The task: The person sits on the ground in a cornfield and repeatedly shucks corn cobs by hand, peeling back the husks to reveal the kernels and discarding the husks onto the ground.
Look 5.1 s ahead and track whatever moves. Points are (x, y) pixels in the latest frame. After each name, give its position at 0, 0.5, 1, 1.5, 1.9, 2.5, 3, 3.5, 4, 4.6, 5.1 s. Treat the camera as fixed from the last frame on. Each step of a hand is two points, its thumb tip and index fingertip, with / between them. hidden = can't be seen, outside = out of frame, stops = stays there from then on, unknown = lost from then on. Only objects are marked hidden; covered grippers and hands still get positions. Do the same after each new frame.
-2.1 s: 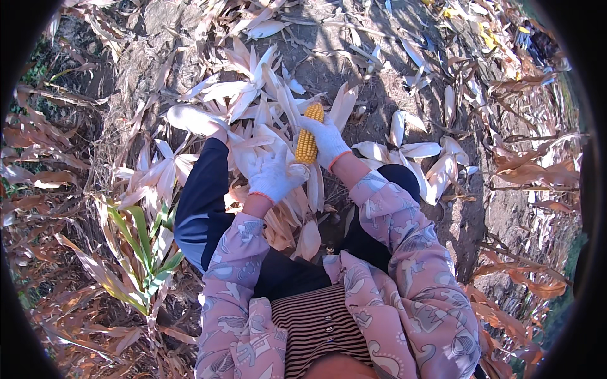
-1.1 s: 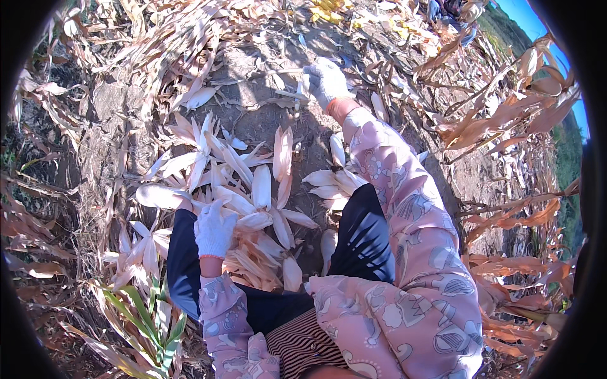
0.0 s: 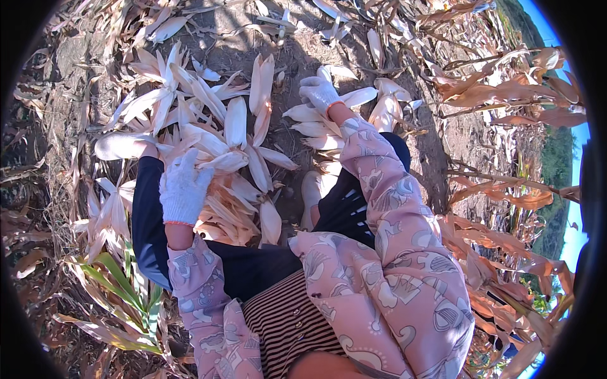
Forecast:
ear of corn with pale husk: (324, 76) (324, 76) (325, 72) (310, 76) (284, 35) (178, 175) (194, 137) (185, 150) (184, 150) (183, 153) (203, 127)
left hand: (209, 171)/(195, 152) (212, 177)/(198, 154) (223, 187)/(211, 162) (233, 193)/(225, 169) (230, 181)/(219, 156) (179, 143)/(205, 127) (188, 138)/(191, 130) (172, 140)/(178, 130) (170, 141)/(178, 133) (169, 142)/(176, 135) (161, 150)/(167, 138)
right hand: (301, 91)/(300, 87) (292, 123)/(291, 116) (322, 87)/(329, 82) (314, 94)/(323, 86) (285, 50)/(288, 37) (214, 147)/(192, 129) (208, 152)/(213, 138) (196, 160)/(196, 132) (195, 165)/(194, 131) (193, 147)/(197, 114) (220, 94)/(215, 96)

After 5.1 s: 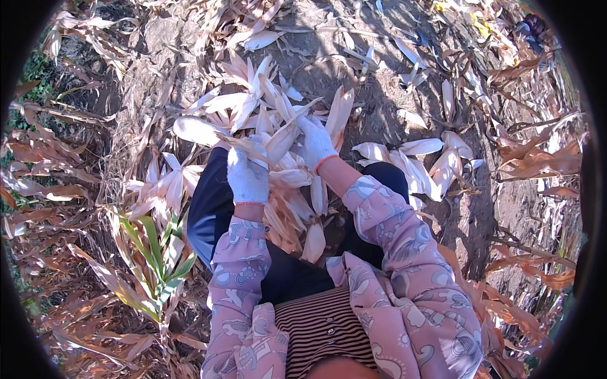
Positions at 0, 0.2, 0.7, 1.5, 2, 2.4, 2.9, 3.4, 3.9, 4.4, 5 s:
ear of corn with pale husk: (283, 140) (291, 138) (312, 136) (275, 162) (271, 162) (271, 160) (283, 151) (299, 137) (305, 133) (286, 152) (252, 148)
left hand: (237, 148)/(246, 141) (254, 154)/(262, 151) (299, 187)/(303, 180) (263, 148)/(266, 145) (257, 143)/(260, 139) (254, 144)/(261, 144) (246, 149)/(257, 145) (255, 148)/(266, 149) (293, 179)/(290, 160) (300, 166)/(288, 148) (275, 151)/(262, 139)
right hand: (301, 116)/(296, 116) (318, 108)/(312, 110) (330, 94)/(323, 97) (276, 149)/(276, 137) (267, 179)/(271, 144) (270, 175)/(277, 146) (278, 152)/(276, 148) (300, 117)/(299, 119) (295, 123)/(302, 117) (295, 135)/(289, 136) (315, 124)/(310, 123)

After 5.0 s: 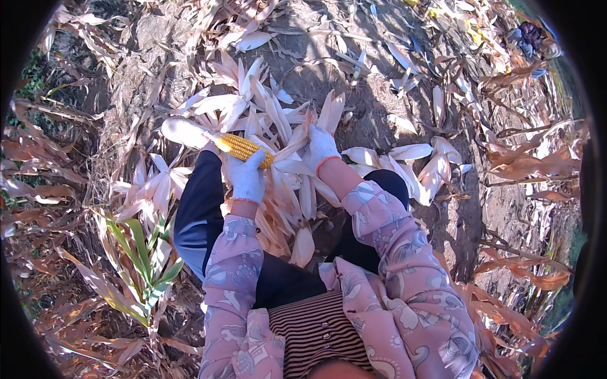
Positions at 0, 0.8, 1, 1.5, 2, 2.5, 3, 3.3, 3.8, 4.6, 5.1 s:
ear of corn with pale husk: (244, 150) (309, 175) (310, 167) (292, 188) (289, 193) (288, 202) (297, 201) (321, 164) (301, 196) (301, 202) (291, 202)
left hand: (268, 153)/(254, 140) (297, 175)/(302, 156) (292, 173)/(290, 152) (285, 160)/(255, 143) (257, 148)/(260, 144) (238, 145)/(249, 142) (233, 142)/(244, 144) (260, 152)/(256, 153) (267, 158)/(291, 151) (288, 165)/(284, 155) (229, 148)/(233, 143)
right hand: (308, 126)/(303, 125) (308, 153)/(299, 167) (307, 169)/(303, 166) (300, 204)/(302, 182) (285, 211)/(286, 181) (282, 216)/(278, 191) (300, 209)/(283, 204) (309, 163)/(313, 149) (298, 194)/(285, 184) (289, 214)/(293, 194) (299, 208)/(279, 213)

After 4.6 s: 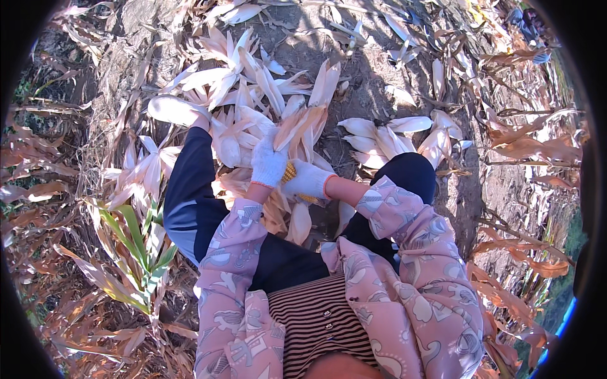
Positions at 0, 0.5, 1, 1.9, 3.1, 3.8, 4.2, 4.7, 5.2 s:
ear of corn with pale husk: (294, 176) (282, 177) (326, 137) hidden hidden hidden hidden hidden hidden
large ear of corn in husk: hidden hidden hidden hidden (384, 192) (376, 194) (429, 154) (266, 120) (273, 125)
left hand: (279, 139)/(274, 128) (214, 124)/(218, 118) (260, 133)/(230, 117) (246, 140)/(239, 122) (261, 142)/(256, 130) (262, 145)/(260, 136) (262, 140)/(258, 127) (246, 139)/(254, 126) (223, 129)/(227, 125)
right hand: (282, 190)/(285, 169) (291, 183)/(271, 189) (318, 133)/(312, 141) (404, 117)/(402, 108) (403, 201)/(407, 198) (383, 206)/(391, 199) (412, 171)/(417, 163) (261, 143)/(258, 129) (269, 129)/(262, 128)

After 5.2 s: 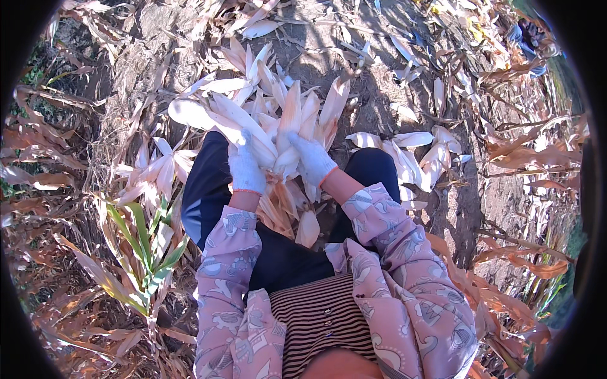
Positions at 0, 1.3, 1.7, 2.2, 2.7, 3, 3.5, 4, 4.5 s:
large ear of corn in husk: (290, 133) (296, 129) (295, 129) (303, 131) (308, 126) (304, 119) (294, 110) (324, 101) (305, 107)
left hand: (246, 132)/(248, 129) (279, 143)/(274, 132) (270, 131)/(268, 127) (300, 153)/(302, 143) (267, 122)/(275, 127) (263, 119)/(273, 128) (263, 124)/(276, 134) (274, 138)/(274, 139) (277, 135)/(290, 128)
right hand: (289, 134)/(281, 134) (294, 129)/(292, 125) (304, 120)/(301, 116) (297, 133)/(286, 134) (291, 132)/(298, 122) (288, 132)/(303, 113) (284, 140)/(296, 106) (322, 105)/(312, 100) (302, 119)/(292, 112)

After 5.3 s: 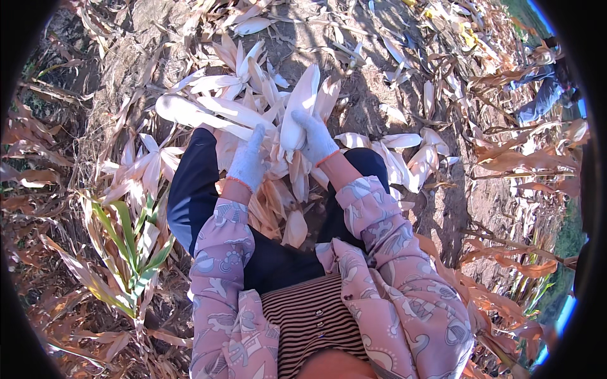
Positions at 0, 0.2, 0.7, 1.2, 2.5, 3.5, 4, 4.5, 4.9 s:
large ear of corn in husk: (299, 110) (293, 114) (293, 116) (298, 122) (300, 112) (283, 118) (294, 118) (285, 137) (287, 141)
left hand: (261, 129)/(264, 130) (266, 130)/(247, 123) (277, 135)/(277, 132) (268, 132)/(267, 119) (259, 127)/(252, 121) (289, 142)/(274, 126) (288, 141)/(275, 120) (285, 136)/(282, 126) (278, 136)/(280, 134)
right hand: (298, 112)/(294, 106) (310, 106)/(289, 106) (295, 114)/(284, 111) (294, 117)/(276, 118) (322, 96)/(285, 103) (284, 117)/(283, 110) (288, 116)/(289, 106) (291, 118)/(280, 112) (292, 115)/(292, 111)

